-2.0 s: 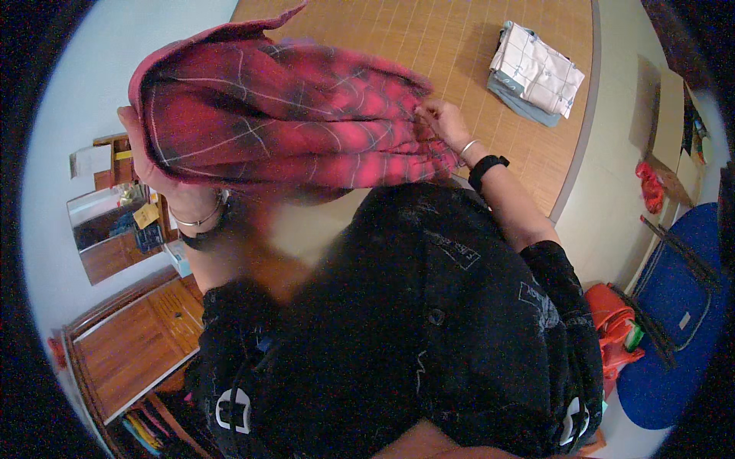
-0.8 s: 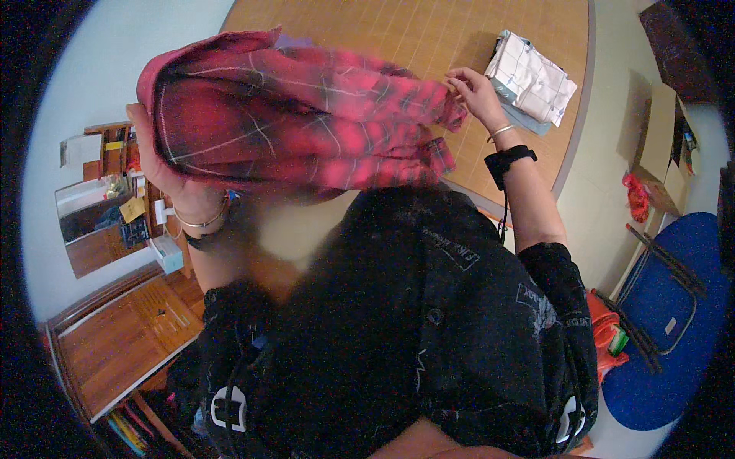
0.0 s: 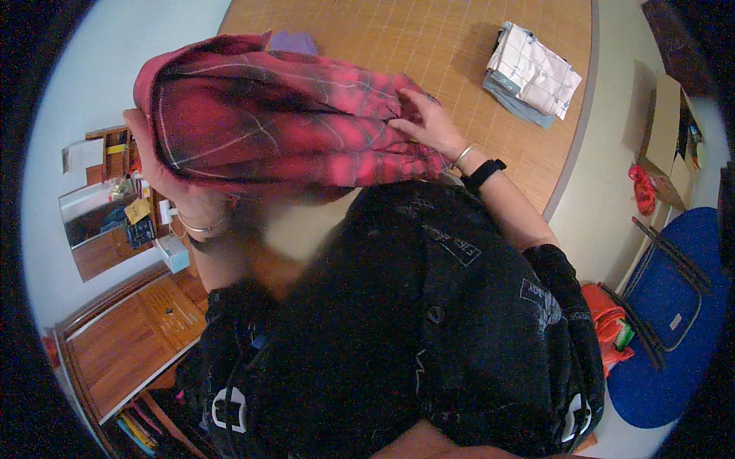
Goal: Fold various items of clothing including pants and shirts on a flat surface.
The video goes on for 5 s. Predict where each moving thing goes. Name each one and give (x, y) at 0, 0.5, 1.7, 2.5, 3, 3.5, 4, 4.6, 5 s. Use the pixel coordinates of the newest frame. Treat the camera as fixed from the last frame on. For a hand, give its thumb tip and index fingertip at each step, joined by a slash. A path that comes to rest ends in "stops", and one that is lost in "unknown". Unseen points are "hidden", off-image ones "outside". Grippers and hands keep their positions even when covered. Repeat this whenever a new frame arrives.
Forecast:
red plaid shirt: (287, 122) (290, 125) (278, 136) (272, 156) (276, 167) (276, 169) (283, 149) (342, 119) (353, 126)
left hand: (133, 122)/(167, 71) (138, 117)/(187, 64) (99, 190)/(110, 121) unknown
right hand: (395, 124)/(404, 93) (396, 106)/(395, 84) (456, 135)/(456, 134) (457, 175)/(455, 161) (459, 176)/(454, 160) (447, 170)/(447, 160) (449, 168)/(446, 160) (553, 137)/(551, 129) (572, 165)/(573, 155)

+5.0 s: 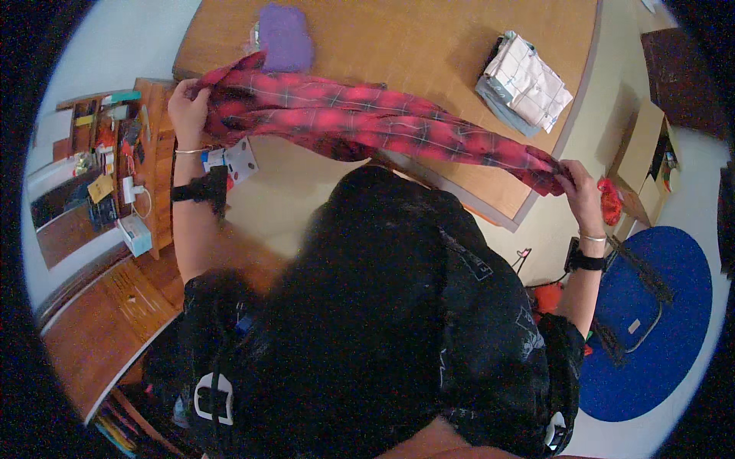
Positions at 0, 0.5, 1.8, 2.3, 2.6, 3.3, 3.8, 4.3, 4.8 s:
red plaid shirt: (362, 119) (373, 106) (369, 82) outside outside (394, 102) (387, 89) (395, 91) (405, 99)
left hand: (205, 87)/(200, 83) (207, 91)/(202, 86) (195, 54)/(192, 48) unknown
right hand: (562, 175)/(564, 166) (617, 175)/(620, 167) (654, 154)/(655, 144) unknown

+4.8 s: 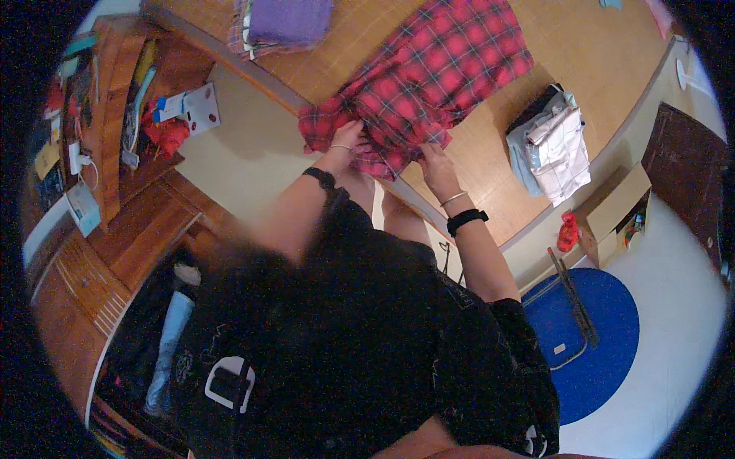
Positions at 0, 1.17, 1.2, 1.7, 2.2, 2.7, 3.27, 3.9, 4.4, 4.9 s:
red plaid shirt: (419, 83) (423, 88) (423, 88) (421, 91) (423, 85) (424, 87) (441, 88) (442, 92) (442, 95) (429, 121)
left hand: (361, 120)/(360, 121) (362, 109)/(358, 118) (361, 107)/(359, 117) (357, 108)/(353, 114) (346, 109)/(324, 102) (348, 121)/(346, 125) (369, 43)/(399, 60) (383, 97)/(370, 83) (390, 100)/(387, 96) (379, 136)/(371, 131)
right hand: (423, 160)/(421, 145) (416, 165)/(415, 155) (416, 164)/(415, 154) (416, 167)/(413, 150) (422, 156)/(413, 128) (425, 153)/(421, 133) (451, 135)/(446, 138) (448, 145)/(447, 150) (463, 141)/(461, 137) (446, 172)/(449, 167)

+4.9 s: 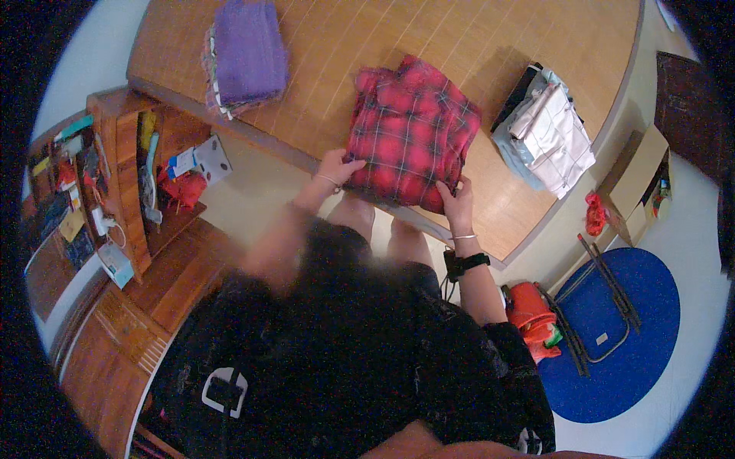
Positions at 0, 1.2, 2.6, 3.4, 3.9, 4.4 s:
red plaid shirt: (411, 135) (419, 110) (548, 135) (562, 146) stops
purple garment: (249, 53) (249, 53) (249, 53) (249, 53) (262, 47) (296, 101)
left hand: (363, 161)/(357, 157) (386, 108)/(376, 100) (446, 151)/(435, 121) (245, 96)/(233, 94) (260, 83)/(258, 83) (265, 103)/(267, 93)
right hand: (437, 183)/(441, 177) (456, 131)/(467, 124) (544, 142)/(568, 129) (523, 178)/(526, 171) (433, 166)/(433, 158) (387, 140)/(387, 135)

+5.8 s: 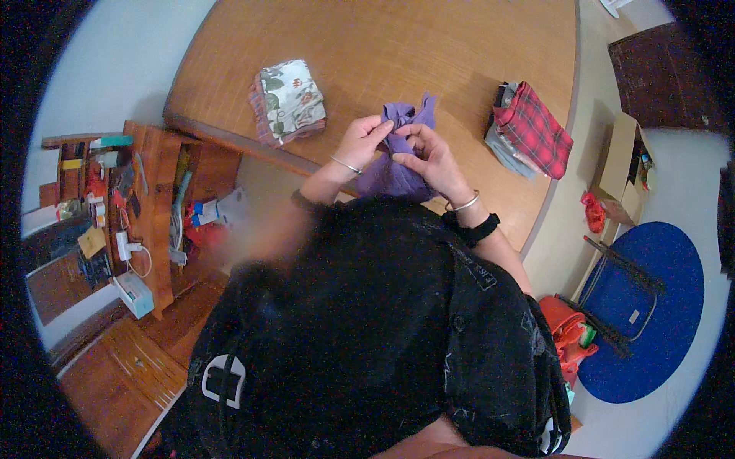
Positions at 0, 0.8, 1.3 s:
purple garment: (397, 155) (405, 144) (397, 116)
left hand: (392, 126)/(397, 133) (371, 114)/(380, 114) (305, 100)/(312, 88)
right hand: (397, 159)/(400, 138) (429, 146)/(432, 146) (477, 159)/(477, 154)

